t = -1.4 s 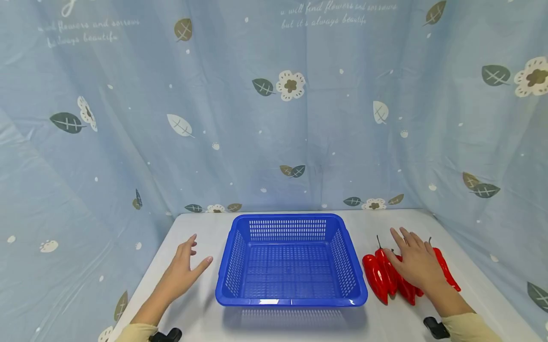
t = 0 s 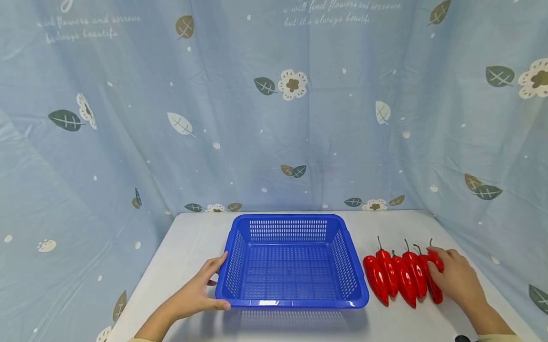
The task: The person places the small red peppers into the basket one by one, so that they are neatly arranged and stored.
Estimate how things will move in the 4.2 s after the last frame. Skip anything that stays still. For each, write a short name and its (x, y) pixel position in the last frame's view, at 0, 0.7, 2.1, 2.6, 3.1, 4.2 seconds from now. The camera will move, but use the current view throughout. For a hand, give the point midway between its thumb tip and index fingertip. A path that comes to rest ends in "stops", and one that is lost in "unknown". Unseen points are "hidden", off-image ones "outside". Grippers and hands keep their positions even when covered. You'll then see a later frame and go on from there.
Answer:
small red pepper: (437, 260) (441, 264) (443, 271) (442, 270) stops
right hand: (434, 262) (444, 267) (444, 274) (442, 271) stops

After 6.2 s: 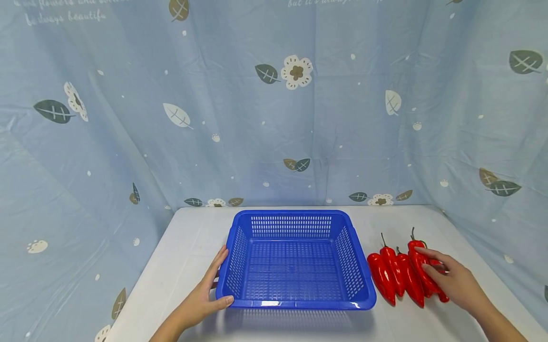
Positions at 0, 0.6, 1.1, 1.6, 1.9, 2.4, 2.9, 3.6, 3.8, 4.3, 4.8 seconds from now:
small red pepper: (423, 267) (411, 267) (401, 267) (392, 269) (387, 269) (378, 270) (368, 269) (353, 264) (347, 262) (338, 258) (332, 251)
right hand: (422, 260) (412, 263) (402, 265) (393, 266) (388, 266) (377, 266) (365, 263) (348, 258) (343, 257) (334, 253) (327, 246)

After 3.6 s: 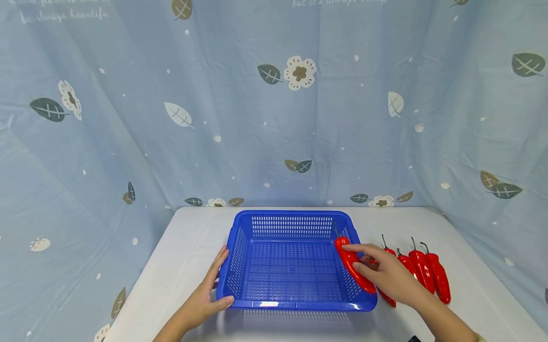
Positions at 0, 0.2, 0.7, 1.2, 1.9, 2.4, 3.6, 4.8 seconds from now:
small red pepper: (354, 265) (348, 263) (339, 259) (333, 252) (328, 245) (323, 243) (313, 243) (300, 253)
right hand: (349, 259) (344, 258) (335, 254) (329, 247) (323, 240) (319, 239) (307, 240) (293, 252)

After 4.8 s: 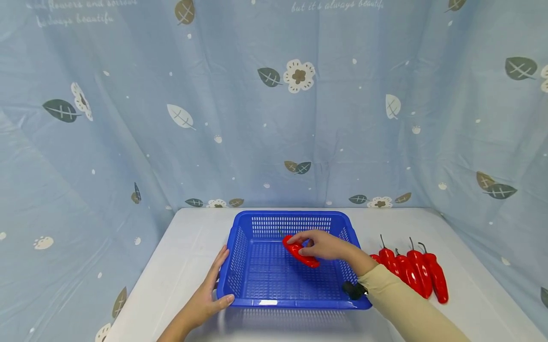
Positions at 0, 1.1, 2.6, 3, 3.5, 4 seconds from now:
small red pepper: (300, 253) (285, 256) (265, 262) (263, 264) (255, 265) (252, 268)
right hand: (292, 252) (277, 256) (258, 262) (259, 264) (256, 264) (253, 261)

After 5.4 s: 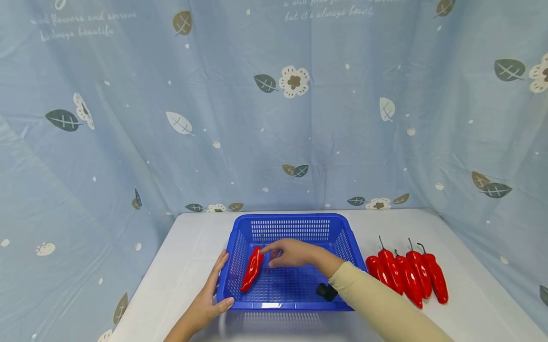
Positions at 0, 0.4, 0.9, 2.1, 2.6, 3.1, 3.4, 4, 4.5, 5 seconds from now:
right hand: (263, 264) (268, 262) (275, 257) (299, 249) (308, 247) (321, 245) (326, 244) (341, 244) (352, 246) (366, 249)

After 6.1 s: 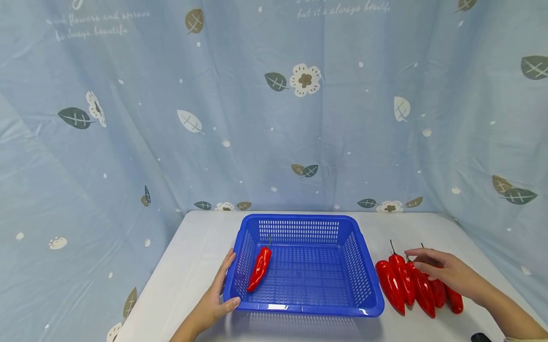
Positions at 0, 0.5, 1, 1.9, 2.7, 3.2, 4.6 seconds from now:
small red pepper: (454, 296) (454, 296) (454, 296) (452, 288) (456, 290) (455, 290) (450, 281)
right hand: (413, 263) (430, 266) (440, 270) (445, 284) (453, 289) (455, 291) (450, 282)

